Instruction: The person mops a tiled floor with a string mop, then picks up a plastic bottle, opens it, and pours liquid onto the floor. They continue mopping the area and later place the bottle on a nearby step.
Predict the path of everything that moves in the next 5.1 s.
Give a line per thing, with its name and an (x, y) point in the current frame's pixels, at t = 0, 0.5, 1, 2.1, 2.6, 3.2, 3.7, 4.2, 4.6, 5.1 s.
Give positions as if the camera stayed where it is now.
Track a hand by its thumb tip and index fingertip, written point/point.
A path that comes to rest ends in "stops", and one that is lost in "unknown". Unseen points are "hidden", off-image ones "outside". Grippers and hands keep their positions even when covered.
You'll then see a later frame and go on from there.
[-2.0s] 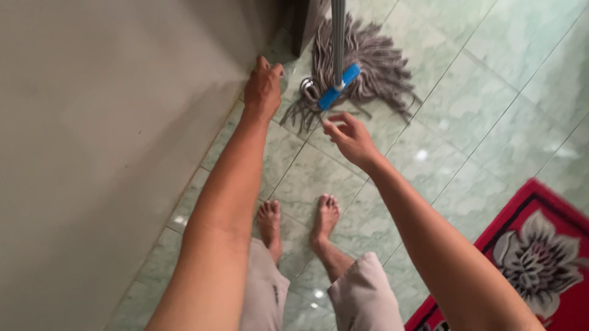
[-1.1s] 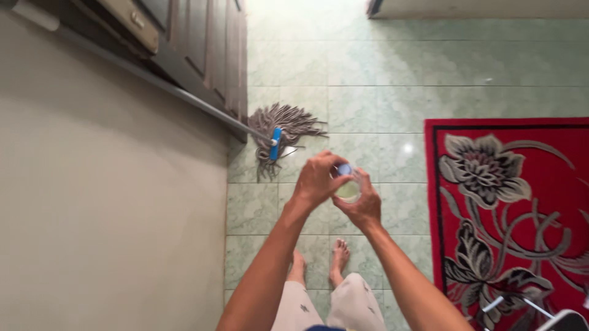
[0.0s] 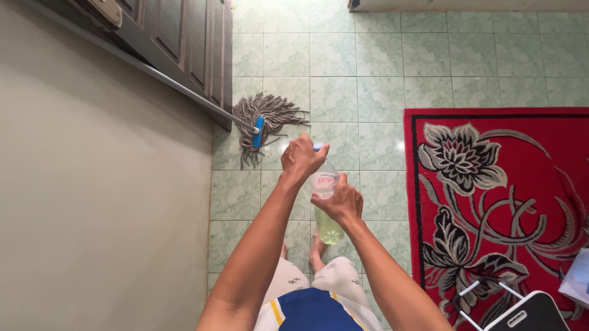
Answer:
clear plastic bottle with red and white label: (327, 195) (330, 205) (326, 212) (323, 211) (323, 210) (323, 212) (322, 221) (325, 249) (322, 296) outside
small light blue bottle cap: (318, 146) hidden hidden hidden hidden hidden hidden hidden hidden (317, 311)
left hand: (327, 147)/(310, 146) (319, 156)/(313, 160) (316, 163)/(311, 167) (318, 161)/(310, 164) (321, 160)/(312, 163) (320, 163)/(311, 166) (319, 173)/(310, 175) (318, 205)/(311, 204) (319, 250)/(311, 246) (323, 317)/(314, 307)
right hand: (313, 198)/(337, 179) (318, 198)/(342, 186) (318, 197)/(331, 194) (316, 192)/(327, 197) (316, 189)/(327, 194) (317, 192)/(328, 197) (316, 201)/(327, 205) (316, 231)/(328, 231) (312, 275)/(329, 278) outside

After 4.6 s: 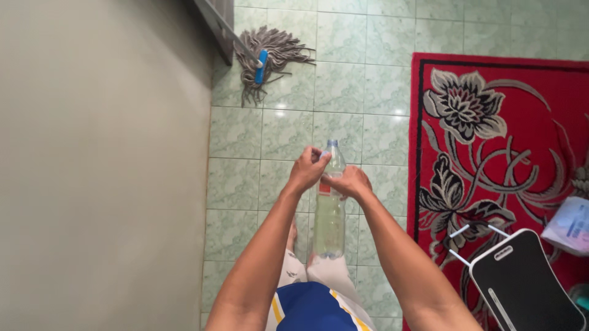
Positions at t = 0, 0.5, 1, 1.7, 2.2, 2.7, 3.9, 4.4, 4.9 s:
clear plastic bottle with red and white label: (329, 200) (335, 260) (329, 322) outside outside outside outside outside outside
small light blue bottle cap: hidden (325, 214) hidden hidden hidden outside outside outside outside
left hand: (329, 154)/(320, 155) (331, 217)/(321, 212) (326, 282)/(316, 271) outside outside outside outside outside outside
right hand: (321, 179)/(336, 186) (325, 242)/(336, 240) (317, 304)/(336, 303) outside outside outside outside outside outside

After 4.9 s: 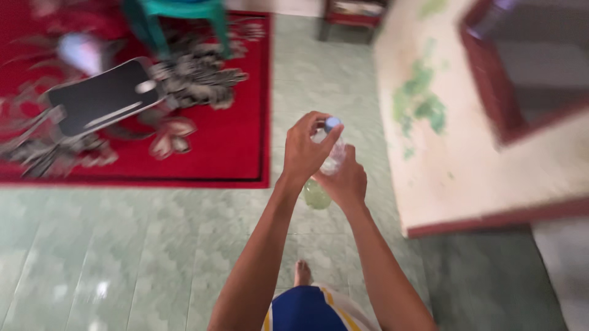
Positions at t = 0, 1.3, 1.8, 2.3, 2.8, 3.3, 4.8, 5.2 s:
clear plastic bottle with red and white label: (325, 165) (549, 79) (556, 79) (547, 73) (555, 75) (562, 77) hidden hidden
small light blue bottle cap: (332, 123) (579, 60) (586, 64) (582, 47) outside outside hidden hidden
left hand: (339, 128)/(332, 120) (586, 59)/outside (576, 71)/(584, 47) (567, 35)/(545, 25) (525, 45)/(512, 54) (548, 66)/(538, 78) (221, 60)/(237, 24) outside
right hand: (307, 170)/(337, 148) (530, 78)/(556, 78) (537, 86)/(566, 85) (540, 79)/(550, 86) (583, 56)/(586, 84) (570, 68)/(574, 87) outside (124, 42)/(47, 83)

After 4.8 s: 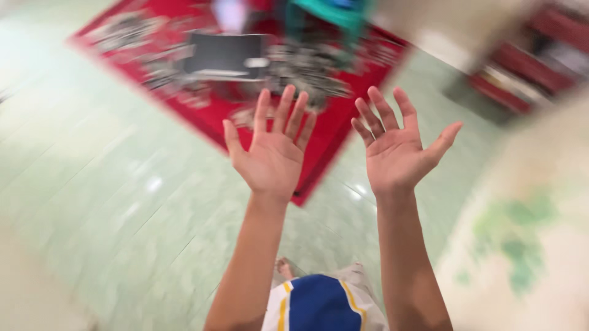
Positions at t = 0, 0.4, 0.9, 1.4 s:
left hand: (221, 119)/(267, 87) outside outside outside
right hand: (462, 125)/(394, 90) (152, 59)/(81, 65) outside outside

